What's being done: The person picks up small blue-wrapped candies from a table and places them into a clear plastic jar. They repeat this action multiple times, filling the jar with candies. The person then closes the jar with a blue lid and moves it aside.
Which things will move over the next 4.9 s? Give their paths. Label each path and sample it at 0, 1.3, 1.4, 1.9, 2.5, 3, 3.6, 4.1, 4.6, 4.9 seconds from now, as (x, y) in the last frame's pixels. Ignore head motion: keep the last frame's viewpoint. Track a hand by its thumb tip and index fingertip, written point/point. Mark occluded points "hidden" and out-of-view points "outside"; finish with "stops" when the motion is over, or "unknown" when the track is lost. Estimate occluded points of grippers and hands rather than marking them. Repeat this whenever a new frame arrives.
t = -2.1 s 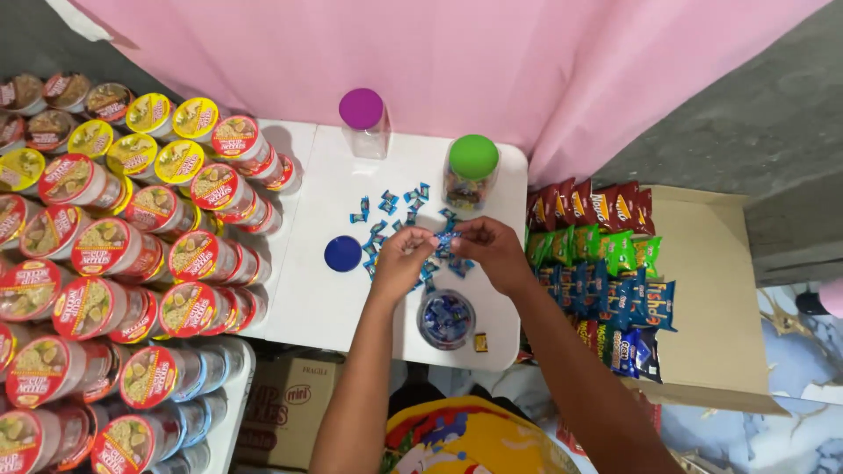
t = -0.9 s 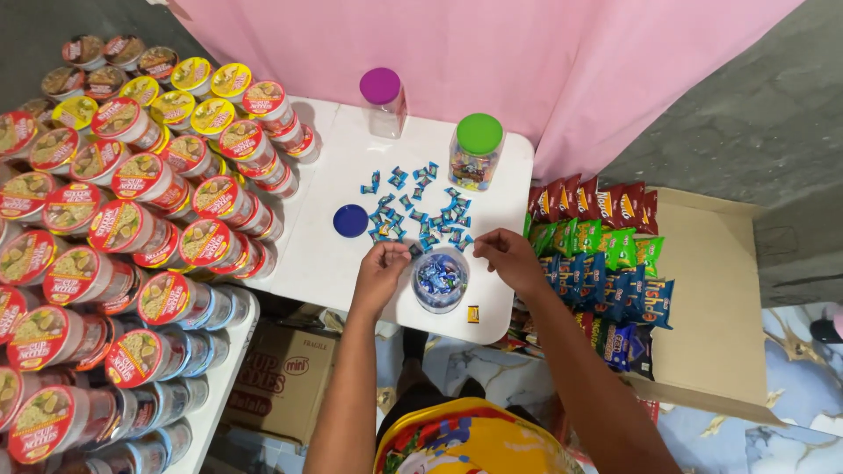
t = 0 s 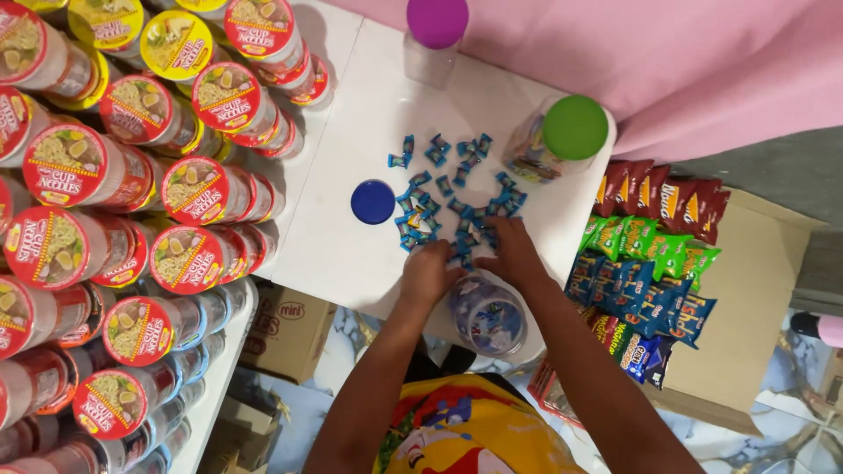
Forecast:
yellow-edged wrapped candy: hidden (469, 273) (491, 300) hidden hidden hidden hidden hidden hidden hidden
blue and white wrapped candy: hidden hidden hidden hidden hidden hidden (484, 212) (508, 251) (520, 320) (516, 337)
left hand: (462, 273)/(449, 254) (461, 277)/(459, 265) (481, 307)/(484, 290) (492, 338)/(491, 328) (413, 278)/(393, 252) (419, 242)/(410, 210) (402, 207)/(402, 189) (494, 264)/(490, 250) (516, 325)/(508, 319) (505, 339)/(497, 331)
right hand: (475, 264)/(487, 219) (507, 246)/(506, 241) (514, 260)/(512, 254) (540, 315)/(537, 308) (509, 267)/(517, 247) (467, 221)/(466, 208) (496, 205)/(499, 212) (519, 252)/(514, 249) (539, 313)/(533, 311) (534, 331)/(534, 324)

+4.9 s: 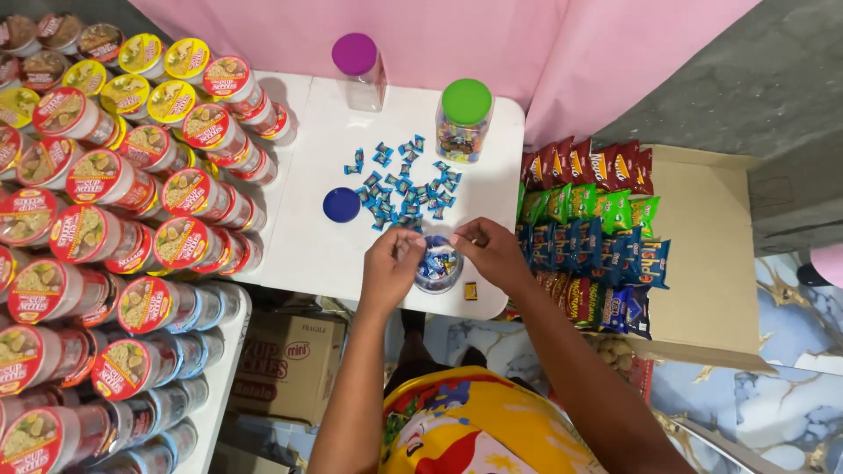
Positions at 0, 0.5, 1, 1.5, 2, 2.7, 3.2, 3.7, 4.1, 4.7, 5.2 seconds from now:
blue jar lid: (341, 204) (341, 204) (341, 204) (335, 207) (384, 186) (414, 242) (421, 240) (436, 240) (432, 249) (452, 245) (455, 247)
clear candy jar with blue label: (437, 265) (437, 265) (437, 265) (437, 265) (437, 265) (411, 261) (422, 253) (429, 260) (430, 265) (447, 257) (448, 259)
left hand: (424, 244)/(418, 240) (358, 226)/(357, 221) (329, 210)/(312, 197) (327, 192)/(323, 206) (354, 165)/(360, 159) (399, 269)/(404, 218) (427, 275)/(427, 213) (433, 286)/(429, 217) (437, 288)/(429, 220) (462, 279)/(440, 222) (466, 272)/(443, 220)
right hand: (455, 239)/(457, 239) (417, 212)/(420, 211) (329, 229)/(340, 203) (324, 218)/(336, 203) (375, 185)/(402, 163) (406, 266)/(425, 211) (426, 272)/(418, 212) (437, 252)/(456, 267) (427, 275)/(442, 231) (430, 261)/(483, 239) (438, 270)/(469, 235)

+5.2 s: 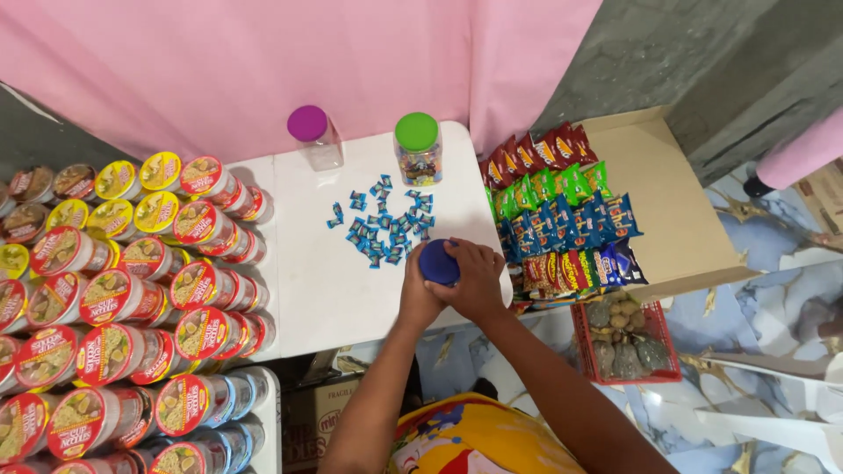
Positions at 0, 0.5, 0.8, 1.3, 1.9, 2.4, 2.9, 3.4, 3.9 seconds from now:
blue jar lid: (440, 262) (429, 269) (395, 237) (337, 124) (360, 116) (354, 105) stops
clear candy jar with blue label: (437, 276) (432, 287) (402, 270) (343, 147) (369, 141) (365, 135) stops
candy jar with green lid: (419, 149) (419, 149) (419, 149) (412, 159) (414, 130) (406, 118) stops
purple jar lid: (307, 122) (307, 122) (307, 122) (307, 122) (307, 122) (305, 120) (307, 145) (398, 204) (422, 255)
clear jar with red label: (321, 150) (321, 150) (321, 150) (321, 150) (321, 150) (315, 146) (306, 171) (375, 229) (409, 307)
left hand: (457, 282)/(423, 242) (451, 292)/(417, 247) (415, 272)/(389, 224) (359, 151)/(322, 115) (377, 142)/(340, 110) (310, 122)/(276, 111) (300, 146)/(284, 138) (372, 245)/(354, 194) (401, 297)/(401, 264)
right hand: (431, 287)/(449, 248) (420, 290)/(439, 251) (398, 256)/(412, 218) (396, 170)/(391, 128) (407, 141)/(396, 107) (337, 153)/(330, 128) (299, 164)/(304, 133) (375, 196)/(395, 208) (418, 264)/(424, 254)

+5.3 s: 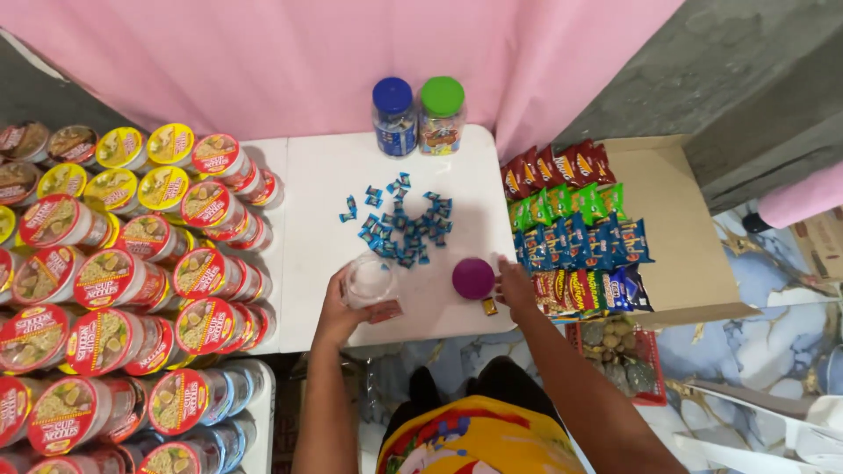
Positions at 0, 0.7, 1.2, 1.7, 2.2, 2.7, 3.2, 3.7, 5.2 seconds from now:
purple jar lid: (473, 278) (463, 216) (474, 196) stops
clear jar with red label: (373, 288) (338, 278) stops
pile of blue-wrapped candies: (402, 224) (402, 224) (386, 224) (381, 215) (394, 225) (411, 238) (425, 222) (413, 209) (426, 214)
left hand: (375, 312)/(355, 268) (388, 334)/(382, 340) (420, 251)/(394, 241) (391, 233)/(365, 225) (379, 204)/(358, 191) (422, 255)/(379, 219) (449, 248)/(410, 211) (452, 236)/(404, 201) (450, 247)/(442, 247)
right hand: (501, 258)/(496, 272) (460, 233)/(468, 216) (418, 243)/(411, 193) (404, 242)/(388, 197) (377, 197)/(371, 176) (427, 237)/(420, 213) (424, 232)/(431, 204) (407, 209)/(406, 187) (467, 239)/(472, 230)

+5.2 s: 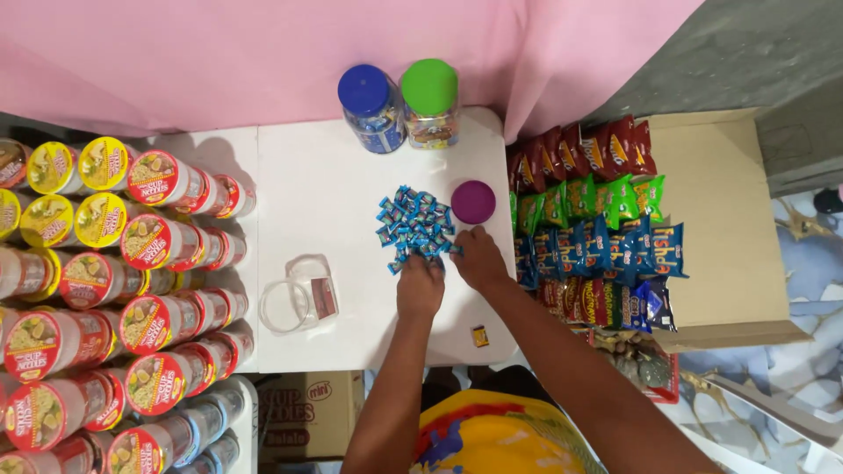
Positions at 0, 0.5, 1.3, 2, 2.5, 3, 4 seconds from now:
clear jar with red label: (298, 296) (298, 296) (298, 296) (295, 279) (317, 253) stops
blue-wrapped candy: (454, 249) (477, 254) (434, 252) (314, 269) (370, 240) (362, 252) (343, 243)
left hand: (433, 265)/(425, 263) (435, 271)/(430, 272) (400, 287)/(400, 285) (296, 292)/(275, 279) (294, 252)/(283, 234) (289, 268)/(280, 231) (307, 262)/(299, 247)
right hand: (453, 255)/(459, 245) (481, 249)/(469, 251) (418, 259)/(430, 264) (294, 273)/(306, 281) (349, 236)/(350, 243) (360, 232)/(350, 240) (334, 259)/(342, 235)

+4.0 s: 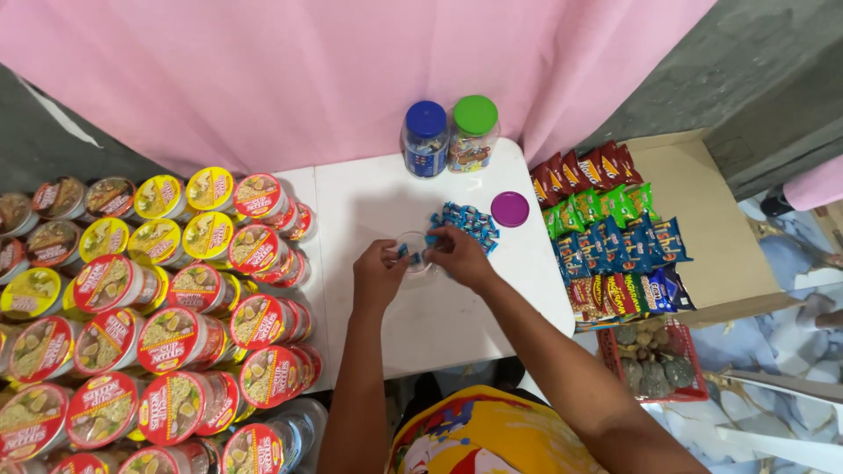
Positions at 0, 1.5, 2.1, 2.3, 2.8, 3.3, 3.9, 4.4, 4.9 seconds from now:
blue-wrapped candy: hidden hidden (467, 271) (470, 263) (399, 242) (397, 244) hidden hidden hidden
left hand: (406, 258)/(396, 248) (458, 284)/(454, 259) (471, 281)/(469, 272) (476, 271)/(471, 259) (404, 256)/(393, 232) (400, 258)/(392, 226) (470, 252)/(470, 235) (471, 267)/(449, 249) (471, 268)/(458, 262)
right hand: (427, 255)/(429, 235) (476, 269)/(494, 262) (497, 254)/(497, 250) (497, 243)/(493, 237) (430, 239)/(431, 228) (415, 251)/(420, 237) (485, 236)/(483, 232) (490, 257)/(493, 255) (488, 263)/(500, 262)

